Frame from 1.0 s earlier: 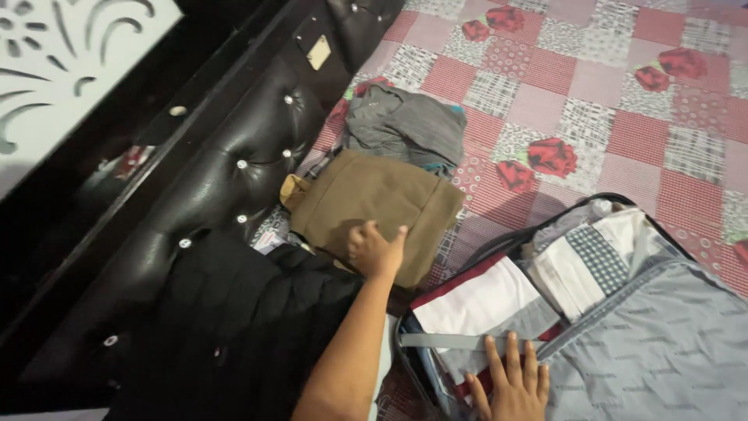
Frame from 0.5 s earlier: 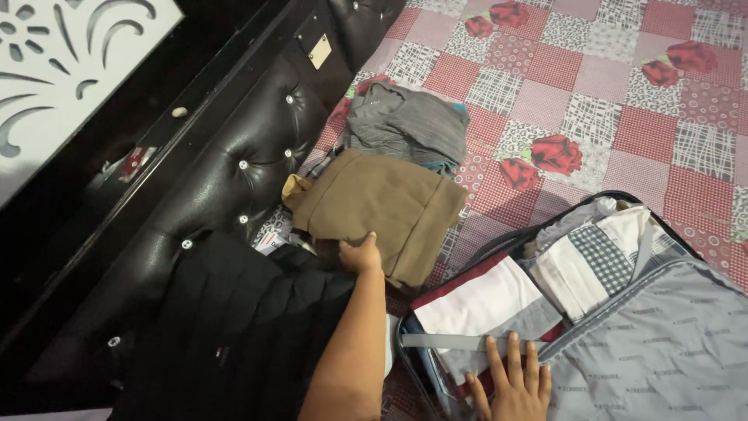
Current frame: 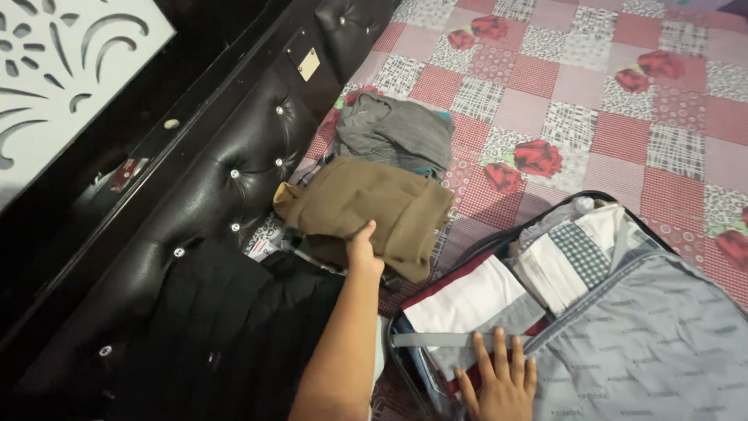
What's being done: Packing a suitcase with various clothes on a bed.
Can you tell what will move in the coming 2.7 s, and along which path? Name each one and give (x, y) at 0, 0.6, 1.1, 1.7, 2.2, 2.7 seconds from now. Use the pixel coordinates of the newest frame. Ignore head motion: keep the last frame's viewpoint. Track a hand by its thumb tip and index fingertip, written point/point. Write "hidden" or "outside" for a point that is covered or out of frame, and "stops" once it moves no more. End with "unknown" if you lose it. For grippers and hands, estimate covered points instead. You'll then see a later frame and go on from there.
folded olive-brown sweatshirt: (369, 213) (525, 299) outside outside outside outside
left hand: (373, 220)/(361, 217) (479, 319)/(493, 297) outside outside outside outside
right hand: (458, 370)/(479, 334) (525, 364)/(516, 330) outside outside outside outside

